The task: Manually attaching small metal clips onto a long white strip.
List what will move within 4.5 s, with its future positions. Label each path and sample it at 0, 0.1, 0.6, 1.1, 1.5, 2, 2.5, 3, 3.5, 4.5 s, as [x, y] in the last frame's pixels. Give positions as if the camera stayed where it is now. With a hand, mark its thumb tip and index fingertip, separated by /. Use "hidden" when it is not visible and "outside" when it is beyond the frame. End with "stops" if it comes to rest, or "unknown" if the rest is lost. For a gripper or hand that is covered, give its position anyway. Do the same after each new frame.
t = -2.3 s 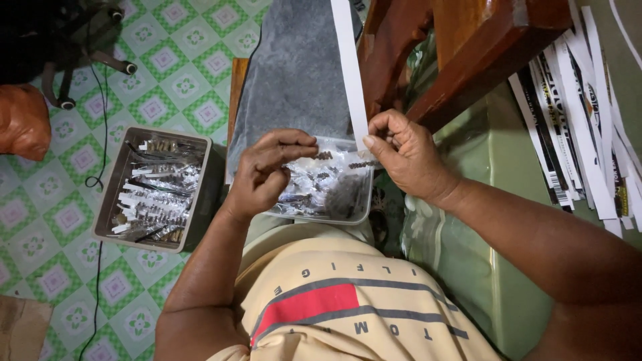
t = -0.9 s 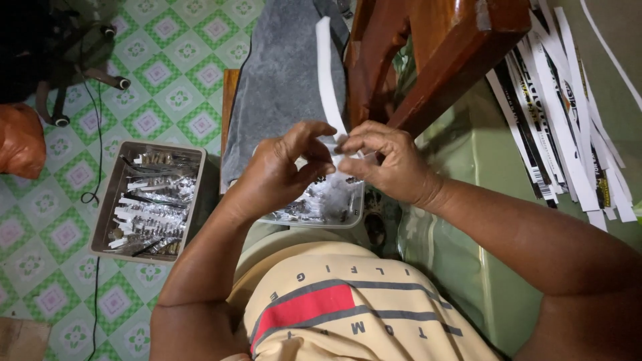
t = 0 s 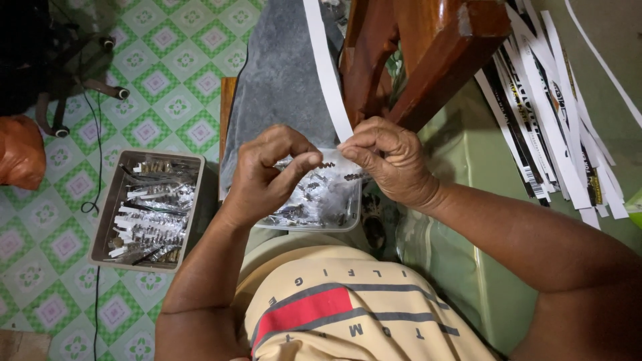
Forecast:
long white paper strip: [323, 62] [326, 62] [326, 61] [327, 63] [332, 72] [332, 70] [332, 69] [331, 67] [326, 66] [330, 73]
clear packet of small dark pieces: [326, 164] [327, 163] [331, 163] [333, 162] [330, 164] [327, 162] [340, 163] stops
left hand: [324, 156]/[317, 163] [321, 157]/[318, 152] [322, 161]/[315, 162] [329, 153]/[324, 156] [325, 158]/[322, 158] [323, 153]/[318, 156] [339, 161]/[333, 160] [341, 159]/[327, 150] [343, 156]/[330, 154] [340, 162]/[329, 167]
right hand: [340, 146]/[342, 143] [340, 146]/[343, 143] [342, 145]/[343, 143] [341, 147]/[334, 144] [340, 155]/[332, 143] [347, 148]/[331, 145] [352, 149]/[330, 142] [343, 153]/[329, 142] [343, 153]/[330, 145] [347, 153]/[329, 148]

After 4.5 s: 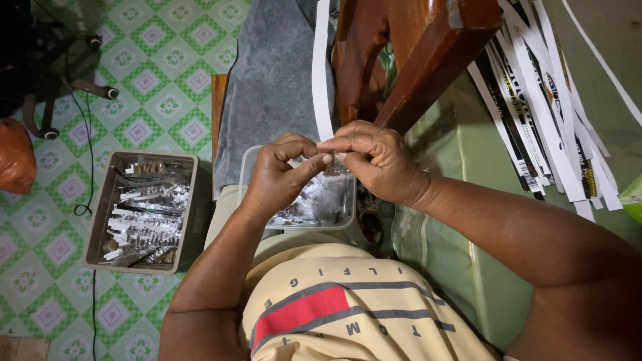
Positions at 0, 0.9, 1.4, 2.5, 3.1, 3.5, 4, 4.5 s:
long white paper strip: [319, 68] [270, 66] [274, 79] [293, 85] [292, 86] [293, 90] [283, 81] [279, 85]
small cream and metal stapler: hidden hidden hidden [301, 201] [290, 203] [271, 195] [271, 168] [280, 160]
left hand: [332, 160]/[321, 166] [326, 148]/[321, 153] [333, 147]/[328, 153] [285, 210]/[285, 202] [289, 209]/[281, 206] [274, 206]/[280, 184] [278, 186]/[278, 152] [295, 181]/[283, 146]
right hand: [338, 151]/[319, 147] [332, 152]/[330, 145] [333, 150]/[331, 143] [341, 143]/[339, 135] [341, 144]/[339, 134] [343, 146]/[340, 134] [341, 147]/[338, 136] [338, 149]/[336, 142]

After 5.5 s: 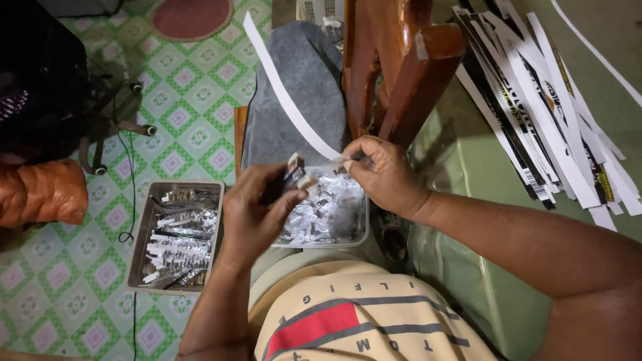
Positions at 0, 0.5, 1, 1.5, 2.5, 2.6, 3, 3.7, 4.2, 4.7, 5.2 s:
long white paper strip: [283, 97] [290, 94] [280, 104] [231, 106] [254, 110] [254, 109] [247, 106] [233, 104] [286, 114] [282, 108] [300, 107]
small cream and metal stapler: [292, 178] [312, 174] [304, 177] [301, 179] [305, 179] [305, 179] [306, 178] [305, 177] [289, 177] [277, 171] [290, 136]
clear packet of small dark pieces: [341, 167] [344, 168] [341, 174] [333, 179] [335, 182] [335, 182] [340, 172] [339, 171] [345, 160] [348, 158] [350, 154]
left hand: [307, 194]/[289, 167] [328, 185]/[302, 168] [320, 186]/[303, 161] [320, 191]/[302, 170] [325, 186]/[309, 178] [325, 185]/[308, 179] [319, 182]/[302, 180] [321, 183]/[305, 178] [304, 186]/[286, 175] [286, 178]/[274, 171] [295, 149]/[286, 132]
right hand: [348, 163]/[344, 159] [349, 166]/[343, 162] [343, 169]/[338, 167] [338, 174]/[333, 173] [342, 176]/[334, 171] [341, 178]/[333, 171] [333, 184]/[337, 162] [332, 184]/[328, 158] [337, 169]/[336, 149] [338, 164]/[340, 147] [341, 161]/[343, 143]

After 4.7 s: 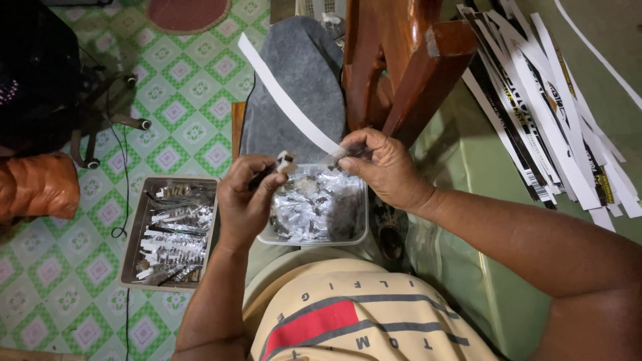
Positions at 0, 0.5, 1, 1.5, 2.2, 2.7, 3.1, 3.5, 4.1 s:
long white paper strip: [284, 103] [301, 102] [293, 97] [291, 96] [284, 94] [291, 98] [293, 99] [304, 95] [310, 112]
small cream and metal stapler: [278, 167] [292, 132] [291, 150] [295, 163] [294, 162] [294, 161] [284, 154] [293, 157] [294, 162]
clear packet of small dark pieces: [350, 155] [352, 151] [349, 154] [346, 156] [346, 156] [347, 155] [347, 157] [339, 162] [339, 164]
left hand: [287, 174]/[274, 167] [297, 145]/[288, 128] [300, 163]/[286, 139] [311, 178]/[293, 156] [313, 177]/[299, 158] [312, 169]/[297, 150] [324, 163]/[310, 145] [326, 155]/[320, 157] [317, 157]/[315, 157]

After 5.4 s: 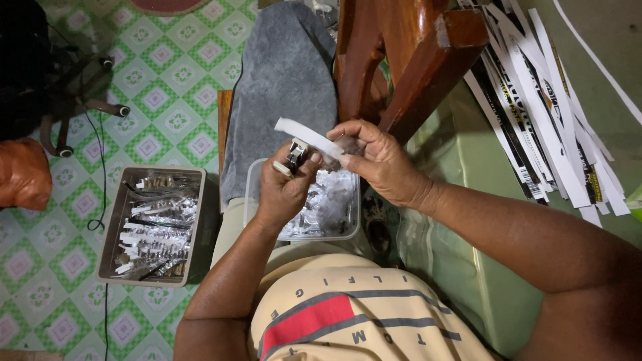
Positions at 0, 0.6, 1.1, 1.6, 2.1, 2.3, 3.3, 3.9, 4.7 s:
long white paper strip: [308, 135] [308, 132] [285, 98] [281, 105] [289, 120] [289, 121] [267, 116] [259, 101] [262, 99]
small cream and metal stapler: [293, 158] [294, 157] [297, 154] [296, 156] [296, 159] [296, 160] [275, 156] [280, 156] [294, 164]
left hand: [319, 156]/[316, 164] [326, 156]/[319, 158] [331, 152]/[322, 158] [329, 149]/[324, 155] [328, 153]/[323, 158] [328, 155]/[323, 161] [312, 148]/[302, 158] [318, 150]/[307, 159] [331, 157]/[322, 163]
right hand: [335, 158]/[329, 132] [336, 155]/[334, 139] [339, 156]/[335, 127] [337, 150]/[337, 143] [333, 151]/[335, 146] [334, 150]/[335, 147] [338, 160]/[331, 148] [334, 161]/[327, 143] [336, 157]/[334, 149]

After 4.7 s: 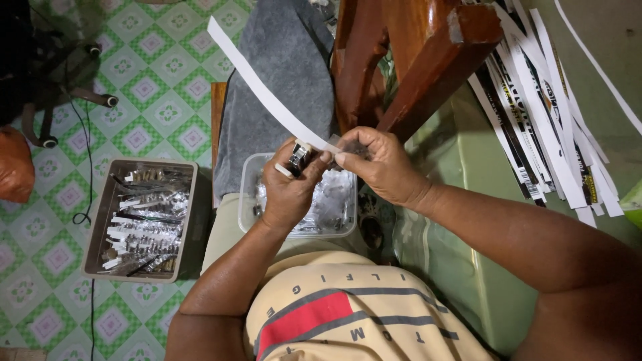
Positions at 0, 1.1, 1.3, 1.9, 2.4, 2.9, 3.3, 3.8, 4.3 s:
long white paper strip: [263, 92] [295, 109] [277, 96] [241, 102] [241, 102] [238, 95] [224, 93] [208, 95] [207, 103]
small cream and metal stapler: [295, 160] [278, 169] [284, 170] [288, 169] [297, 169] [304, 165] [306, 163] stops
clear packet of small dark pieces: [346, 149] [353, 146] [353, 149] [343, 160] [335, 169] [340, 166] [344, 164] stops
left hand: [332, 154]/[323, 160] [289, 188]/[285, 149] [305, 192]/[297, 162] [303, 188]/[289, 159] [320, 188]/[304, 165] [332, 184]/[322, 157] [328, 178]/[318, 159] [326, 180]/[317, 164] [325, 182]/[315, 168]
right hand: [337, 154]/[335, 146] [342, 150]/[342, 145] [342, 150]/[340, 146] [336, 162]/[335, 160] [338, 163]/[333, 163] [338, 162]/[335, 161] [339, 162]/[335, 160] [326, 174]/[324, 150] [327, 172]/[327, 151]

